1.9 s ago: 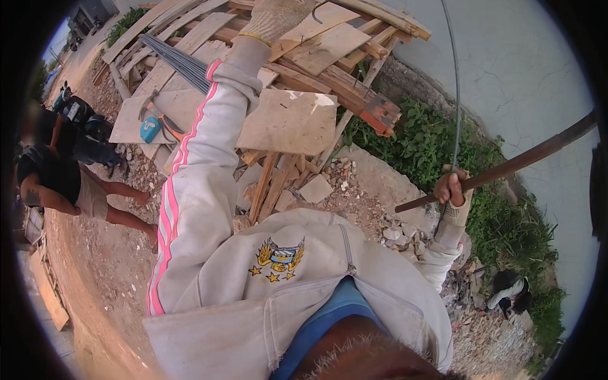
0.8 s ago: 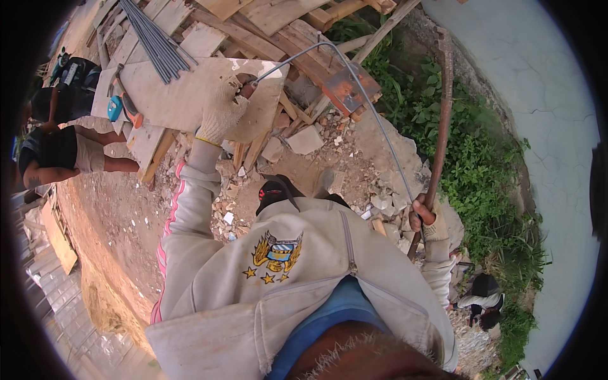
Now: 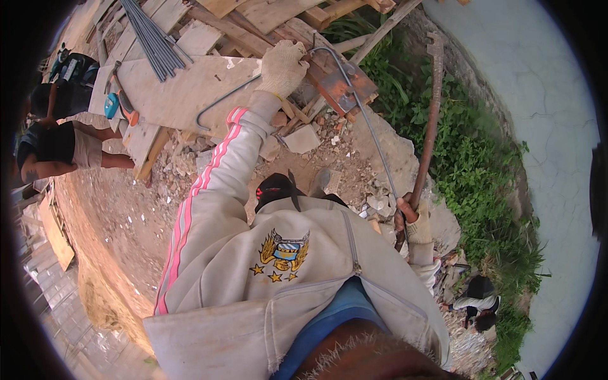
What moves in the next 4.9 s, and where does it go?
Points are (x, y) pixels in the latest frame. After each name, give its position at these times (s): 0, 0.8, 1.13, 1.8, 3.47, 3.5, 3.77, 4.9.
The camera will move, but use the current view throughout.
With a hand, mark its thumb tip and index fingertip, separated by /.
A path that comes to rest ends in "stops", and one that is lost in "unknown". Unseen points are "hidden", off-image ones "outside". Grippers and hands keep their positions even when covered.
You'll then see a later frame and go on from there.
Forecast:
bent gray steel rod: (337, 60) (343, 63) (340, 60) (338, 60) (345, 120) (341, 120) (303, 95) (284, 80)
long rusty bending bar: (430, 138) (434, 153) (433, 136) (433, 135) (411, 177) (410, 175) (399, 182) (381, 199)
left hand: (302, 62)/(300, 54) (306, 59)/(302, 51) (304, 60)/(302, 54) (302, 64)/(300, 58) (308, 64)/(308, 49) (304, 69)/(305, 51) (260, 144)/(263, 110) (236, 186)/(243, 141)
right hand: (399, 199)/(405, 206) (458, 197)/(466, 202) (476, 173)/(480, 172) (478, 156)/(480, 155) (406, 242)/(412, 240) (404, 243)/(411, 242) (383, 250)/(390, 249) (359, 275)/(365, 284)

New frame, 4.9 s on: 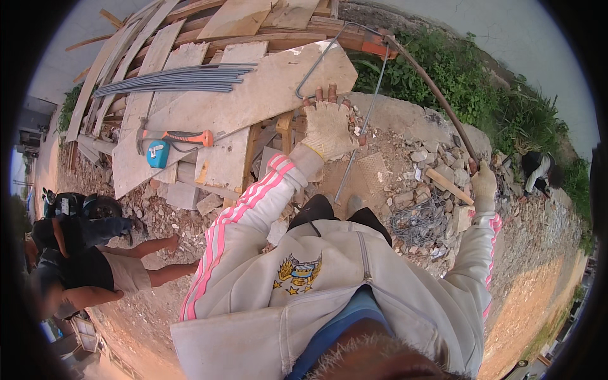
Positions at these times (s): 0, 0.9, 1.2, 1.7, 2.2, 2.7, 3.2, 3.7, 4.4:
bent gray steel rod: (366, 28) (353, 94) (345, 99) (366, 73) (365, 35) (360, 86) (367, 76) (371, 23) (413, 62)
long rusty bending bar: (442, 101) (460, 157) (465, 181) (441, 127) (438, 132) (475, 185) (465, 127) (378, 105) (438, 116)
left hand: (361, 139)/(345, 98) (330, 129)/(328, 115) (325, 125)/(324, 116) (321, 123)/(321, 115) (316, 124)/(316, 116) (323, 130)/(320, 118) (305, 82)/(301, 75) (320, 83)/(317, 78) (355, 65)/(358, 67)
right hand: (474, 159)/(480, 167) (472, 189)/(475, 192) (466, 201)/(470, 206) (461, 195)/(465, 201) (458, 209)/(459, 209) (470, 197)/(478, 199) (467, 154)/(477, 152) (359, 133)/(355, 138) (400, 136)/(393, 133)

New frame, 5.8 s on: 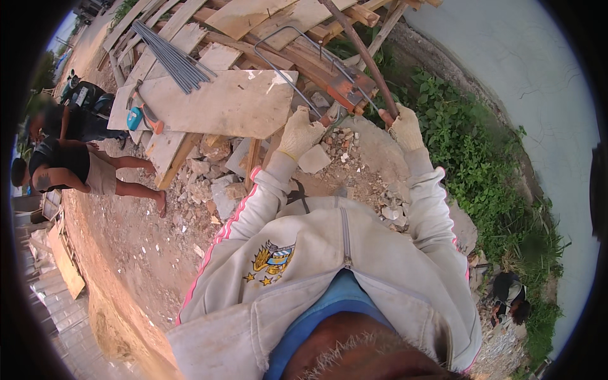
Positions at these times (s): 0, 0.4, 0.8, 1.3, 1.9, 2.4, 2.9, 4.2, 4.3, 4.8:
bent gray steel rod: (293, 28) (294, 23) (304, 29) (318, 42) (338, 65) (338, 65) (335, 62) (341, 63) (345, 64) (332, 51)
long rusty bending bar: (371, 65) (367, 56) (378, 72) (397, 79) (427, 135) (436, 122) (438, 116) (425, 157) (425, 167) (388, 197)
left hand: (325, 122)/(309, 122) (295, 62)/(283, 49) (316, 45)/(295, 25) (308, 51)/(296, 33) (309, 49)/(293, 35) (318, 47)/(291, 27) (319, 50)/(292, 33) (317, 44)/(293, 30) (320, 44)/(295, 29) (325, 45)/(303, 25)
right hand: (381, 111)/(389, 118) (377, 107)/(383, 114) (378, 112)/(386, 121) (398, 119)/(407, 131) (454, 168)/(464, 171) (463, 138)/(473, 137) (468, 125)/(469, 121) (463, 218)/(467, 218) (453, 235)/(456, 235) (373, 264)/(377, 275)

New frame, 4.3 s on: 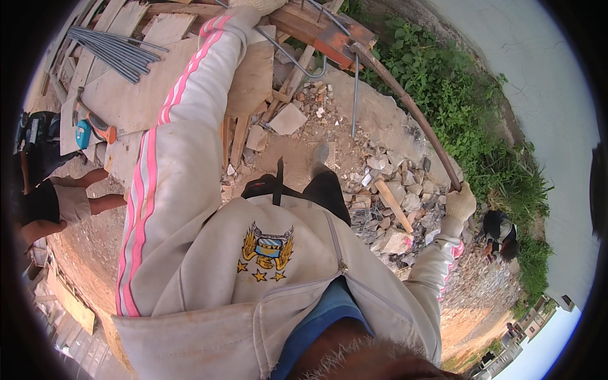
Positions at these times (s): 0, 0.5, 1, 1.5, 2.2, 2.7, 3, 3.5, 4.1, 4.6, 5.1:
bent gray steel rod: (328, 13) outside outside outside outside outside outside outside outside outside outside
long rusty bending bar: (420, 119) (390, 157) (392, 140) (391, 140) (389, 152) (377, 156) (375, 157) (375, 157) (370, 156) (375, 156) (378, 139)
right hand: (457, 188)/(460, 188) (384, 230)/(389, 239) (400, 224)/(403, 230) (396, 225)/(402, 236) (386, 228)/(393, 235) (366, 232)/(375, 243) (359, 234)/(363, 248) (354, 237)/(363, 246) (353, 237)/(359, 252) (359, 234)/(363, 248) (366, 196)/(376, 205)

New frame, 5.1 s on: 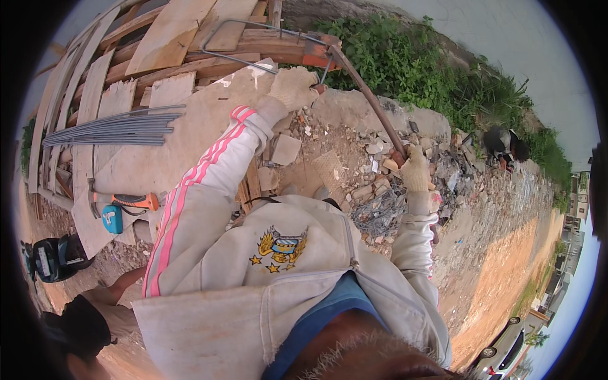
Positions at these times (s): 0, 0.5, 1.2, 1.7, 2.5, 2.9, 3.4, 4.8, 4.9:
bent gray steel rod: (266, 26) (280, 32) (285, 10) (254, 43) (261, 48) (260, 56) stops
long rusty bending bar: (377, 108) (375, 86) (368, 65) (349, 41) (338, 38) (337, 34) (335, 37) (368, 77) (368, 77)
left hand: (319, 87)/(309, 82) (253, 32)/(251, 25) (228, 23)/(228, 18) (221, 91)/(219, 81) (287, 98)/(250, 68) (294, 107)/(260, 72) (295, 109)/(263, 74) (280, 109)/(265, 77) (282, 108)/(264, 77)
right hand: (393, 152)/(403, 156) (342, 111)/(339, 122) (345, 75)/(343, 83) (337, 48)/(338, 53) (332, 51)/(337, 58) (334, 50)/(338, 57) (333, 54)/(337, 59) (413, 89)/(412, 88) (417, 90)/(416, 89)

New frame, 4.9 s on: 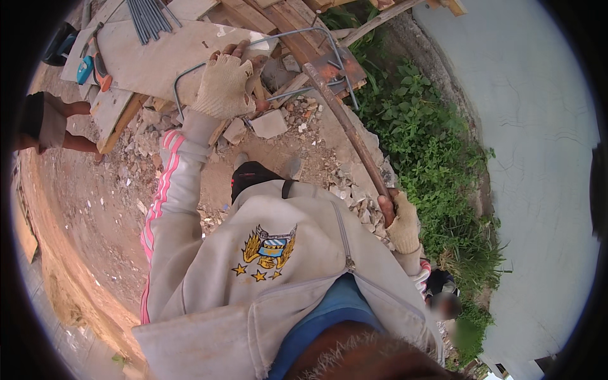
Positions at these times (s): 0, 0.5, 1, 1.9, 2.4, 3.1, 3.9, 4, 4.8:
long rusty bending bar: (354, 140) (376, 142) (407, 139) (401, 120) (381, 98) (364, 76) (372, 78) stops
left hand: (250, 94)/(260, 55) (260, 103)/(260, 56) (254, 101)/(261, 59) (255, 109)/(257, 60) (256, 109)/(261, 60) (259, 110)/(258, 65) (239, 62)/(240, 55) (238, 62)/(239, 55) (237, 58)/(239, 47)
right hand: (383, 198)/(386, 196) (394, 204)/(402, 202) (422, 169)/(430, 172) (422, 134)/(430, 133) (387, 130)/(396, 135) (351, 100)/(349, 106) stops

